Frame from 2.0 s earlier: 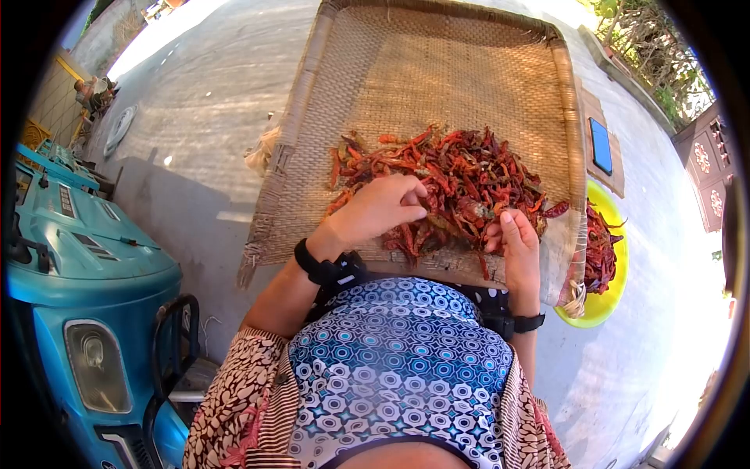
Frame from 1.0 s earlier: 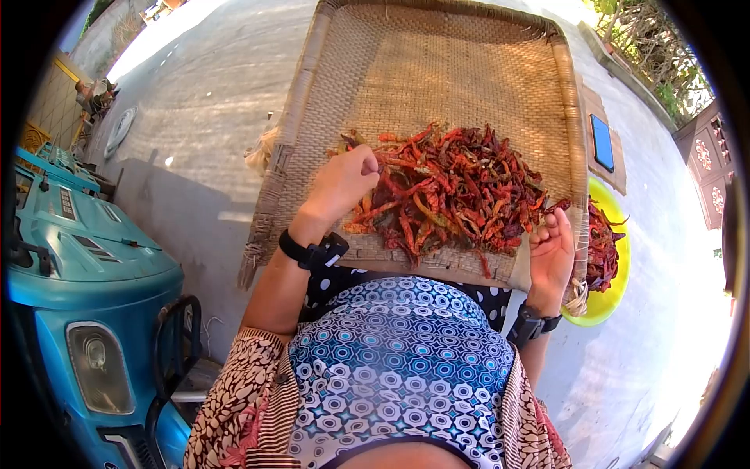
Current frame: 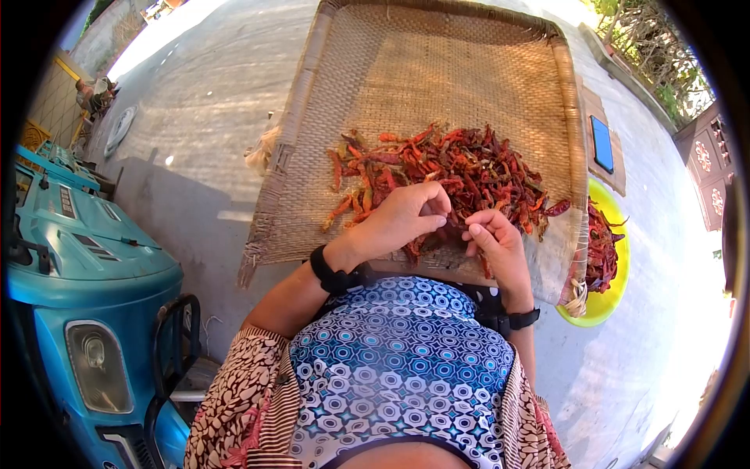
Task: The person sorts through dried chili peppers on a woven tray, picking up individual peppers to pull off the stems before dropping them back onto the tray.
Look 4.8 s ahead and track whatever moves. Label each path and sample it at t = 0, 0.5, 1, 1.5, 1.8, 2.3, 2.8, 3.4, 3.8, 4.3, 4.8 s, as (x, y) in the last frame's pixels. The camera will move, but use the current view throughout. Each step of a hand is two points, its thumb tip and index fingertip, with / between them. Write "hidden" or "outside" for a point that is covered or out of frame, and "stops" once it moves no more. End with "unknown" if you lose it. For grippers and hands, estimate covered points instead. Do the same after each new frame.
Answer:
dark red dried chili: (455, 222) (605, 216) hidden hidden hidden hidden hidden hidden hidden hidden hidden
long orange-red dried chili: hidden hidden hidden hidden (493, 228) (480, 235) (465, 181) (443, 177) (472, 176) (572, 198) (577, 214)
left hand: (446, 221)/(446, 212) (410, 196)/(413, 184) (437, 194)/(435, 185) (467, 260)/(474, 246) (463, 241)/(474, 214) (453, 225)/(459, 215) (456, 206)/(460, 210) (454, 206)/(455, 205) (454, 215)/(451, 214) (446, 238)/(449, 230) (440, 244)/(445, 236)
right hand: (475, 224)/(470, 222) (611, 235)/(607, 224) (510, 213)/(508, 200) (449, 250)/(445, 227) (475, 224)/(468, 212) (471, 248)/(459, 224) (458, 234)/(455, 217) (461, 233)/(456, 231) (486, 217)/(479, 214) (564, 218)/(557, 210) (569, 225)/(565, 220)

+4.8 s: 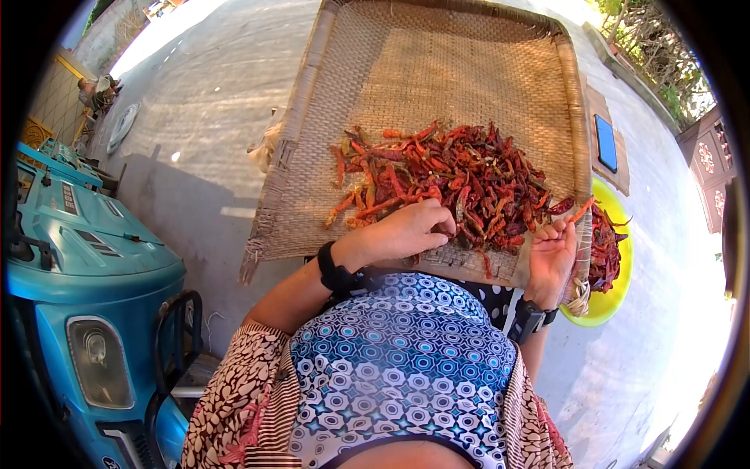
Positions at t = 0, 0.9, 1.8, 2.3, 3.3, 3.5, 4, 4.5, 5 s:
red dried chili with pale patch: hidden hidden hidden hidden (493, 209) (479, 215) (471, 215) stops
left hand: (443, 242)/(448, 233) (435, 248)/(451, 231) (459, 229)/(470, 216) (454, 225)/(458, 216) (449, 233)/(462, 217) (455, 240)/(468, 228) (451, 215)/(455, 211) stops
right hand: (572, 224)/(568, 219) (574, 220)/(568, 211) (474, 225)/(470, 219) (496, 216)/(494, 215) (508, 209)/(501, 197) (495, 212)/(492, 199) (489, 216)/(485, 212) stops

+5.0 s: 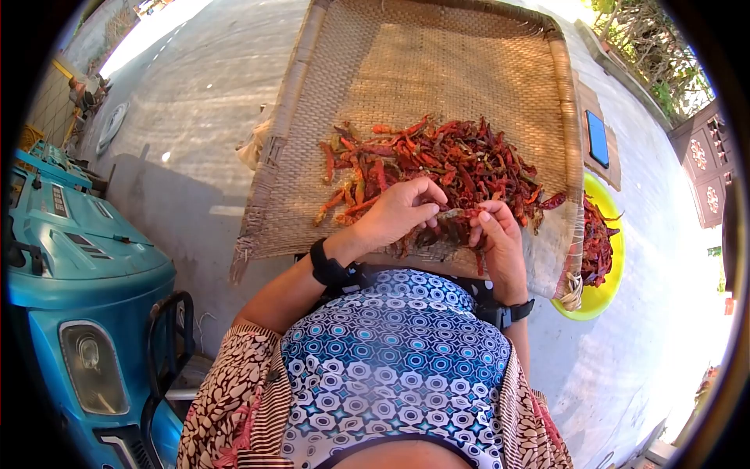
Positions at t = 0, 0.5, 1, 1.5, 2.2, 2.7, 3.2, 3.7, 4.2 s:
left hand: (438, 208)/(443, 202) (439, 211)/(444, 209) (440, 215)/(444, 213) (441, 222)/(445, 219) stops

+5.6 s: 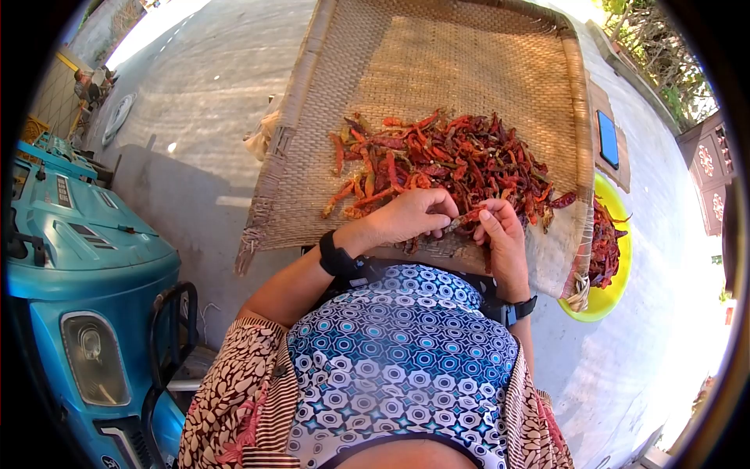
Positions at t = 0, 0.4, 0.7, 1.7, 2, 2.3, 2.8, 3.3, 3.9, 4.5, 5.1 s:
red dried chili with pale patch: (466, 217) (464, 218) (464, 218) (476, 208) (472, 210) (562, 193) hidden hidden hidden hidden hidden
broad maroon dried chili: hidden hidden hidden hidden hidden hidden (524, 224) (484, 213) hidden hidden hidden
short red dried chili: hidden hidden hidden hidden hidden hidden hidden hidden (479, 242) (473, 230) (492, 214)
left hand: (451, 221)/(453, 218) (449, 222)/(453, 219) (449, 221)/(453, 218) (456, 200)/(456, 209) (451, 196)/(452, 199) (447, 194)/(457, 194) (456, 207)/(461, 203) (457, 209)/(464, 205) (457, 216)/(464, 213) (467, 237)/(470, 232) (450, 218)/(451, 216)
right hand: (485, 210)/(482, 206) (482, 210)/(479, 206) (483, 208)/(479, 205) (490, 212)/(489, 206) (486, 220)/(490, 212) (569, 204)/(571, 200) (547, 212)/(548, 198) (519, 214)/(516, 210) (490, 252)/(497, 243) (479, 223)/(485, 217) (502, 215)/(509, 212)

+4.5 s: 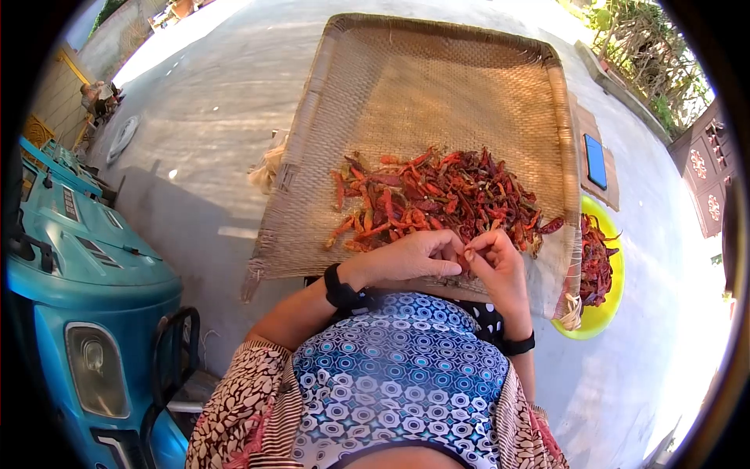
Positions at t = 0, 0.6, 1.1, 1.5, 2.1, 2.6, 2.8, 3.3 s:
short red dried chili: (463, 259) (481, 243) hidden hidden hidden hidden hidden hidden
bright orange dried chili: hidden hidden hidden hidden (452, 240) (508, 225) (496, 226) (579, 211)
left hand: (458, 265)/(461, 261) (442, 249)/(443, 247) (380, 238)/(370, 228) (379, 230)/(372, 225) (439, 243)/(434, 245) (412, 206)/(406, 194) (415, 216)/(413, 197) (386, 192)/(384, 177)
right hand: (469, 252)/(474, 247) (490, 244)/(496, 240) (574, 237)/(567, 231) (516, 223)/(511, 219) (468, 236)/(462, 229) (532, 229)/(526, 220) (521, 228)/(515, 219) (587, 234)/(584, 221)

